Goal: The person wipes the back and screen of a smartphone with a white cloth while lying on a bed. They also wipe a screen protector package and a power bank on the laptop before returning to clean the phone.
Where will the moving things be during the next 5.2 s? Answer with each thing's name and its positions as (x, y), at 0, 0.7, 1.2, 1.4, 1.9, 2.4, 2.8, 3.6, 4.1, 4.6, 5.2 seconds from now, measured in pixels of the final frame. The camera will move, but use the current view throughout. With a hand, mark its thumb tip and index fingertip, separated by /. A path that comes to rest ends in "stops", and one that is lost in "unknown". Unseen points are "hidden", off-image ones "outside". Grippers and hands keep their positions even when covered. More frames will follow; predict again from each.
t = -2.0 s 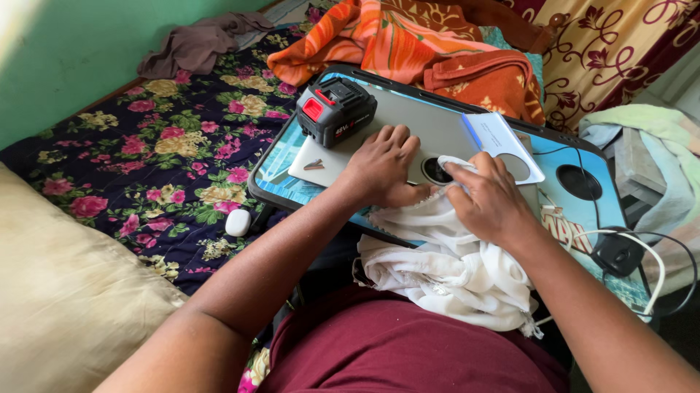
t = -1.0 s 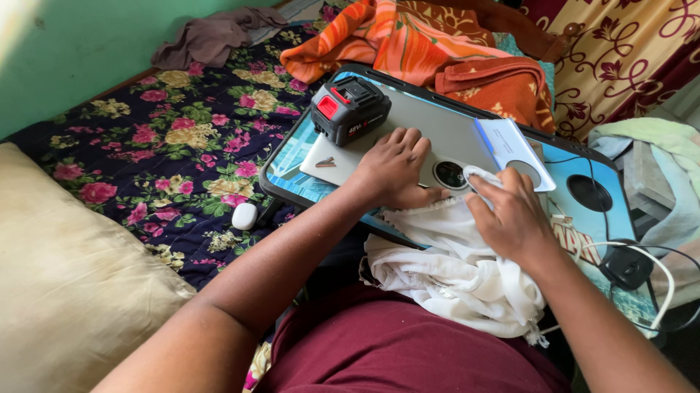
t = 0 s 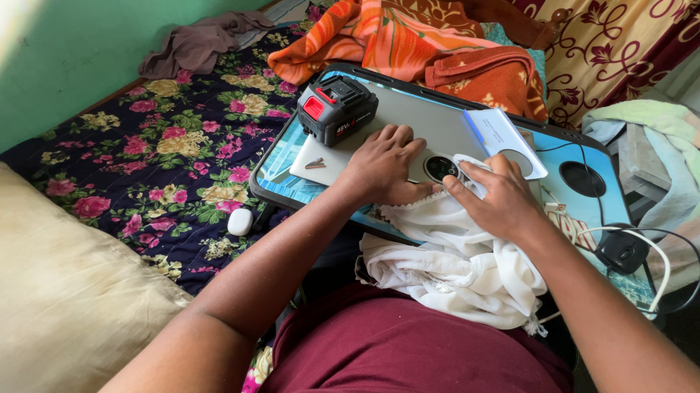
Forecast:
white cloth: (457, 260) (457, 260) (452, 266) (456, 262) (440, 274) (439, 274) (454, 264) (450, 270) (449, 272) (458, 263) (456, 260)
left hand: (436, 191)/(420, 143) (433, 191)/(422, 143) (438, 192)/(423, 144) (440, 193)/(424, 144) (431, 192)/(418, 146) (420, 191)/(420, 145) stops
right hand: (447, 188)/(462, 166) (446, 181)/(470, 161) (449, 206)/(470, 180) (448, 181)/(468, 162) (430, 220)/(446, 196) (437, 220)/(461, 192) (435, 198)/(458, 167) (443, 218)/(455, 186) (438, 221)/(451, 187) (440, 182)/(455, 156) (444, 185)/(454, 165)

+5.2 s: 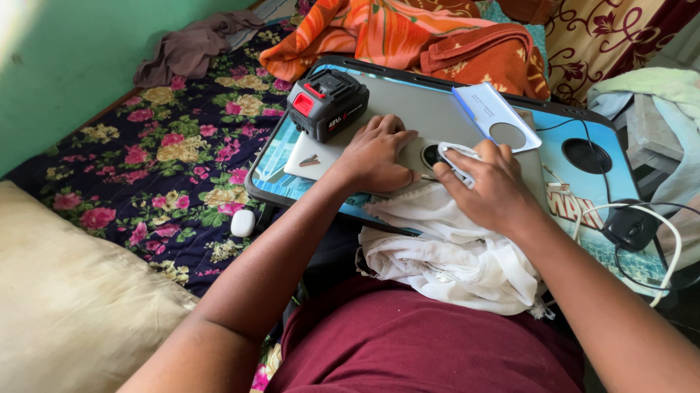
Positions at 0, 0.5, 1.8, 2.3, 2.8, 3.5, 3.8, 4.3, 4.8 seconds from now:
white cloth: (454, 251) (464, 239) (451, 253) (460, 249) (461, 247) (449, 250) (452, 246) (440, 250) (446, 247)
smartphone: (413, 155) (416, 157) (409, 158) (432, 160) (418, 134) (406, 143) (397, 145) (392, 145) (390, 148)
left hand: (415, 180)/(414, 134) (413, 179)/(416, 135) (412, 183)/(414, 138) (421, 183)/(423, 152) (424, 112)/(401, 121) (400, 179)/(377, 121) stops
right hand: (438, 176)/(448, 155) (508, 154)/(513, 155) (431, 186)/(445, 159) (476, 189)/(492, 142) (453, 185)/(464, 154) (418, 169)/(424, 160) (439, 160)/(452, 148) (408, 174)/(416, 159) (410, 156)/(417, 143)

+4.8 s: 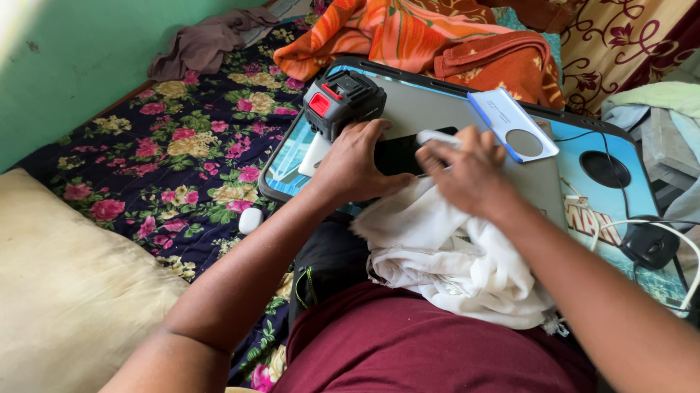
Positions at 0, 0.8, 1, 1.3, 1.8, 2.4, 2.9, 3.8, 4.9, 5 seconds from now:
white cloth: (457, 253) (462, 255) (467, 256) (480, 237) (514, 201) (537, 227) (545, 222) (456, 257) stops
smartphone: (405, 153) (411, 153) (417, 152) (418, 144) (413, 147) (417, 155) (417, 155) (417, 142) (417, 149) (410, 154)
left hand: (408, 183)/(387, 124) (408, 182)/(385, 129) (408, 181)/(386, 130) (407, 179)/(393, 121) (405, 181)/(388, 121) (443, 175)/(428, 115) (579, 319)/(561, 309) (394, 182)/(366, 121) (383, 189)/(360, 122) (386, 193)/(362, 121)
right hand: (421, 160)/(429, 147) (462, 175)/(465, 167) (463, 186)/(462, 180) (532, 148)/(534, 140) (687, 91)/(651, 63) (687, 117)/(673, 99) (584, 97)/(588, 116) (393, 183)/(388, 161) (378, 201)/(385, 162) (390, 207)/(392, 170)

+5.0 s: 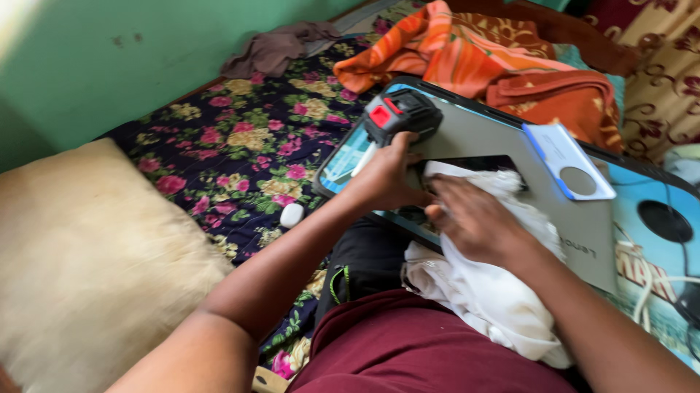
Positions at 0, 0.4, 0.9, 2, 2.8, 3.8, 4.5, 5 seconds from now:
white cloth: (492, 278) (525, 282) (519, 286) (510, 274) (524, 272) (522, 285) (498, 273) (531, 278)
smartphone: (465, 166) (465, 179) (474, 183) (495, 176) (477, 179) (526, 178) (565, 148) (574, 154)
left hand: (431, 203)/(417, 131) (441, 208)/(422, 138) (454, 204)/(455, 142) (457, 207)/(447, 152) (461, 205)/(443, 155) (470, 211)/(460, 174) (458, 149)/(451, 155) (455, 164)/(444, 160)
right hand: (433, 217)/(438, 182) (503, 212)/(527, 187) (503, 226)/(534, 196) (454, 206)/(471, 167) (489, 189)/(518, 160) (496, 231)/(533, 189) (443, 214)/(471, 167) (561, 189)/(587, 185)

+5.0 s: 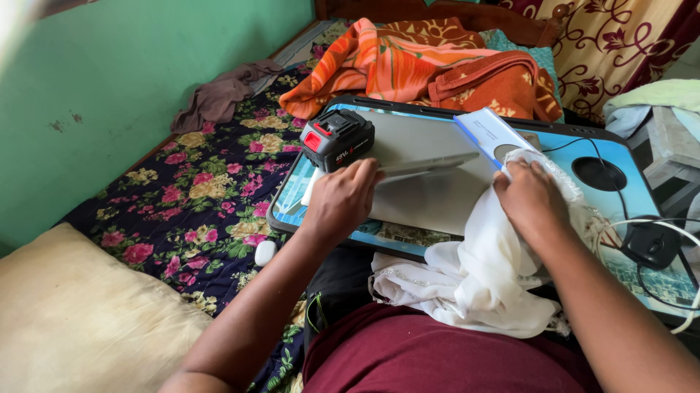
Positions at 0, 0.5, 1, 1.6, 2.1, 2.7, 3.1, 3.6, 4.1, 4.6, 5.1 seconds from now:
white cloth: (490, 262) (487, 268) (486, 272) (484, 270) (477, 275) (460, 276) (454, 275) (453, 277) (472, 266) (472, 268) (465, 273)
smartphone: (427, 167) (426, 180) (396, 176) stops
clear phone case with white insert: (494, 136) (485, 142) (432, 178) (434, 178) (430, 183) (431, 182) (434, 178) (440, 177) (431, 183) (428, 182) (434, 177)
left hand: (382, 176)/(372, 175) (375, 190)/(376, 185) (408, 226)/(384, 154) (410, 223)/(391, 160) (414, 224)/(391, 171) (411, 223)/(382, 181) (412, 221)/(383, 179) (404, 216)/(380, 179) (411, 221)/(389, 171) (411, 222)/(387, 172) (410, 218)/(387, 165)
right hand: (493, 174)/(515, 164) (514, 172)/(514, 165) (504, 187)/(491, 173) (473, 197)/(471, 183) (437, 205)/(449, 185) (418, 211)/(424, 173) (407, 216)/(420, 174) (392, 228)/(407, 190) (436, 179)/(455, 154) (426, 181)/(435, 161) (432, 210)/(442, 206)

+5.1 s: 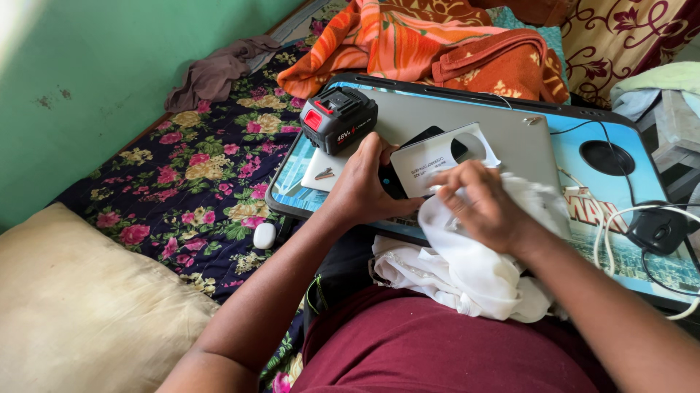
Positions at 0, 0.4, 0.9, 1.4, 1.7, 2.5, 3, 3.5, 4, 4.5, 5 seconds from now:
white cloth: (470, 260) (490, 253) (489, 238) (488, 237) (494, 232) (505, 266) (493, 284) (499, 264) (492, 281) (500, 262) (501, 262)
clear phone case with white insert: (443, 160) (442, 161) (440, 163) (440, 162) (441, 164) (478, 204) (485, 186) (469, 193) (480, 182) (474, 192) (475, 192)
left hand: (416, 203)/(394, 148) (415, 201)/(386, 157) (416, 204)/(387, 160) (417, 206)/(387, 161) (416, 205)/(386, 161) (462, 247)/(430, 208) (461, 243)/(428, 199) (471, 238)/(428, 197) (461, 235)/(422, 196) (470, 240)/(429, 189) (471, 237)/(430, 204)
right hand: (439, 195)/(449, 191) (503, 167)/(514, 154) (484, 133)/(500, 111) (481, 124)/(484, 133) (524, 115)/(540, 110) (520, 187)/(520, 161) (456, 219)/(439, 197) (480, 186)/(475, 167) (465, 231)/(458, 228) (513, 188)/(512, 182) (506, 184)/(511, 171)

